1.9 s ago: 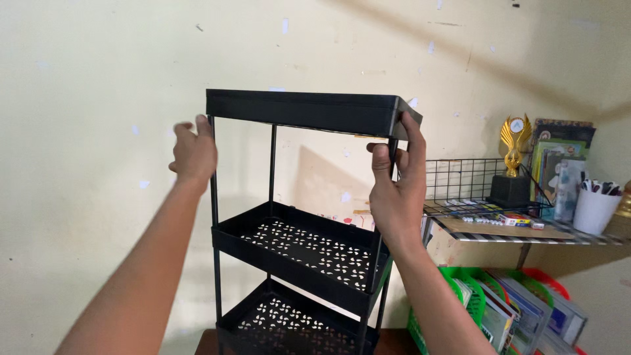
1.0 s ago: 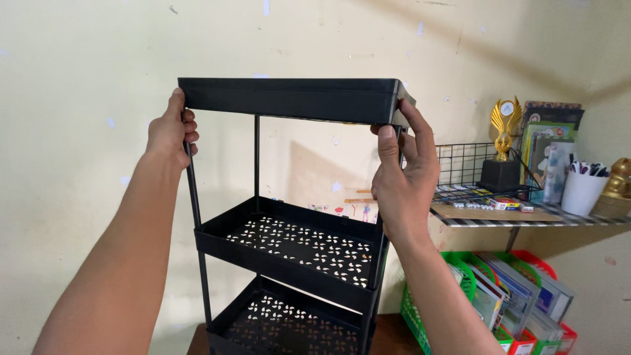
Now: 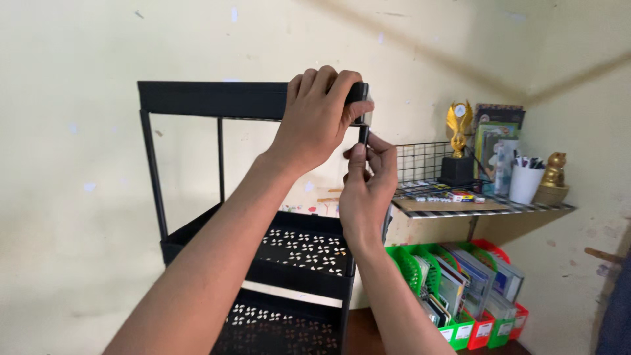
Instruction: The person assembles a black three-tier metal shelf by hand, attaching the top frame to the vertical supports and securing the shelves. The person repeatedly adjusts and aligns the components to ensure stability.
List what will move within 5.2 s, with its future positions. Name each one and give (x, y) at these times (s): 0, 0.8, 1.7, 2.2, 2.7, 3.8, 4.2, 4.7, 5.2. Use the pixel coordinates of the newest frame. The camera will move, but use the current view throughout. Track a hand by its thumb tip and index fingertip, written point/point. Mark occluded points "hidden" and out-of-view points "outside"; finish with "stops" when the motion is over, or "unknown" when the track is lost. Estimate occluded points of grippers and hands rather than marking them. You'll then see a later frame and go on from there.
black three-tier shelf rack: (266, 247) (270, 245) (257, 235) (248, 222) (246, 221) (245, 232) (241, 228) (244, 230) (248, 222)
left hand: (368, 105)/(357, 83) (376, 118)/(371, 98) (367, 118)/(366, 102) (364, 113)/(359, 100) (361, 111)/(353, 98) (352, 123)/(357, 107) (347, 123)/(355, 104) (344, 127)/(353, 108) (357, 127)/(348, 104)
right hand: (357, 148)/(360, 141) (363, 149)/(368, 143) (375, 159)/(354, 180) (360, 188)/(344, 209) (358, 210)/(338, 227) (356, 165)/(342, 188) (360, 157)/(342, 185) (356, 138)/(336, 163) (358, 139)/(343, 166)

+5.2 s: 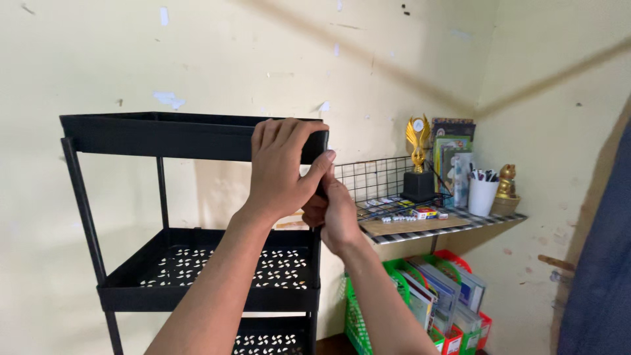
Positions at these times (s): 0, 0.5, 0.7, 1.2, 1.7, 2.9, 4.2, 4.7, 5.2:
black three-tier shelf rack: (212, 266) (232, 257) (232, 261) (198, 256) (179, 255) (193, 268) (198, 276) (180, 281) (188, 274)
left hand: (333, 155)/(323, 130) (298, 154)/(281, 124) (250, 154)/(238, 125) (124, 148)/(98, 107) (202, 167)/(155, 99) (65, 165)/(21, 118) (160, 138)/(146, 116) (182, 158)/(177, 116) (220, 125)/(198, 125)
right hand: (333, 164)/(318, 193) (295, 176)/(279, 194) (286, 182)/(290, 180) (248, 203)/(277, 165) (180, 259)/(197, 200) (306, 177)/(326, 144) (262, 155)/(259, 118) (201, 185)/(219, 110) (226, 169)/(210, 160)

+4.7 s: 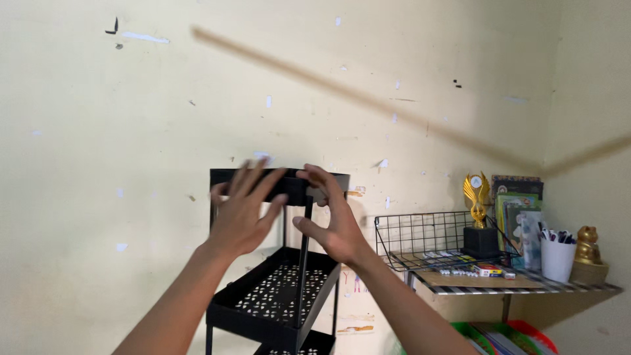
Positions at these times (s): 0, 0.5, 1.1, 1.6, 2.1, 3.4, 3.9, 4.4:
black three-tier shelf rack: (276, 291) (276, 289) (271, 288) (271, 282) (277, 278) (274, 282) stops
left hand: (281, 200)/(280, 170) (307, 177)/(291, 176) (301, 165)/(289, 171) (306, 167)/(295, 170) (315, 180)/(314, 175) (306, 179)/(306, 175) stops
right hand: (297, 220)/(313, 167) (310, 209)/(297, 202) (303, 210)/(293, 195) (306, 207)/(291, 214) (313, 204)/(295, 218) (310, 216)/(295, 239) (301, 241)/(291, 268) (296, 264)/(286, 279)

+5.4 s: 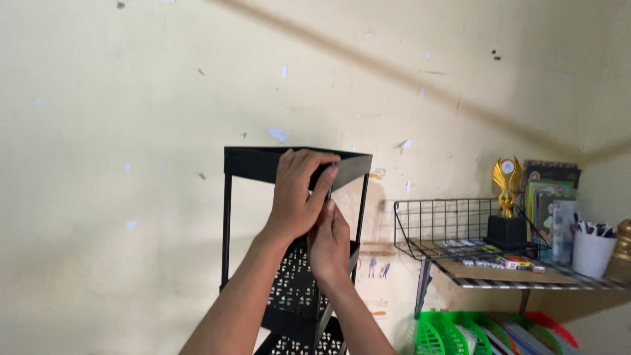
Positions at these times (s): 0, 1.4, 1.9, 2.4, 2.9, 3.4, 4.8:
black three-tier shelf rack: (293, 276) (324, 264) (324, 267) (298, 269) (296, 277) (300, 277) (306, 282)
left hand: (332, 168)/(334, 161) (273, 170)/(265, 150) (252, 166)/(248, 149) (294, 193)/(295, 154) (301, 183)/(295, 153) (262, 201)/(267, 155) (319, 151)/(319, 159)
right hand: (330, 202)/(309, 217) (367, 190)/(376, 172) (411, 183)/(423, 159) (345, 194)/(359, 152) (360, 187)/(359, 156) (339, 199)/(337, 155) (341, 208)/(331, 187)

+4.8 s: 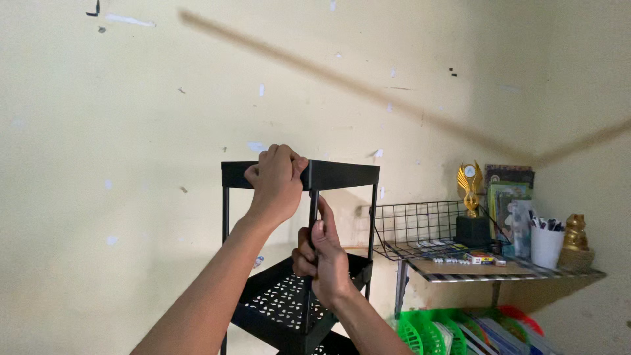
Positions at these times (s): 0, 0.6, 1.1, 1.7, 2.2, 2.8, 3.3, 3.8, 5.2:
left hand: (300, 163)/(300, 170) (304, 160)/(302, 168) (317, 175)/(319, 164) (314, 184)/(317, 174) (315, 185)/(317, 174) (311, 190)/(309, 178) (293, 197)/(303, 174) (273, 210)/(298, 169) (268, 207)/(299, 167)
right hand: (323, 217)/(313, 197) (320, 221)/(314, 199) (315, 222)/(304, 224) (321, 214)/(292, 233) (320, 232)/(300, 252) (316, 233)/(306, 264) (297, 268)/(284, 295) (303, 216)/(287, 238) (305, 210)/(296, 241)

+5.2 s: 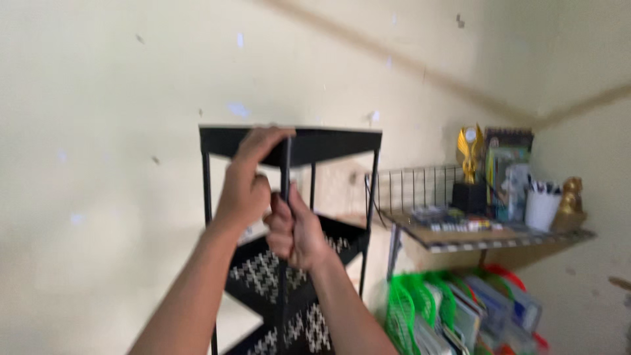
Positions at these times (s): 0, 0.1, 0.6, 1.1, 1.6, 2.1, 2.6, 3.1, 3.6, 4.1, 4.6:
black three-tier shelf rack: (289, 261) (291, 260) (291, 263) (282, 261) (273, 255) (274, 254) (272, 250) (286, 255) (280, 264) (282, 262) (286, 264)
left hand: (256, 174)/(291, 127) (259, 181)/(294, 131) (261, 189)/(294, 136) (287, 172)/(254, 127) (180, 180)/(170, 122) (180, 188)/(178, 129) (190, 186)/(168, 131) (291, 170)/(259, 114) (225, 189)/(220, 122) (222, 185)/(223, 130) (264, 176)/(248, 121)
right hand: (298, 177)/(289, 212) (300, 180)/(288, 215) (291, 191)/(272, 222) (288, 202)/(291, 194) (355, 174)/(379, 126) (365, 176)/(374, 135) (356, 177)/(371, 130) (317, 181)/(309, 129) (334, 184)/(354, 130) (344, 177)/(356, 133) (288, 188)/(284, 127)

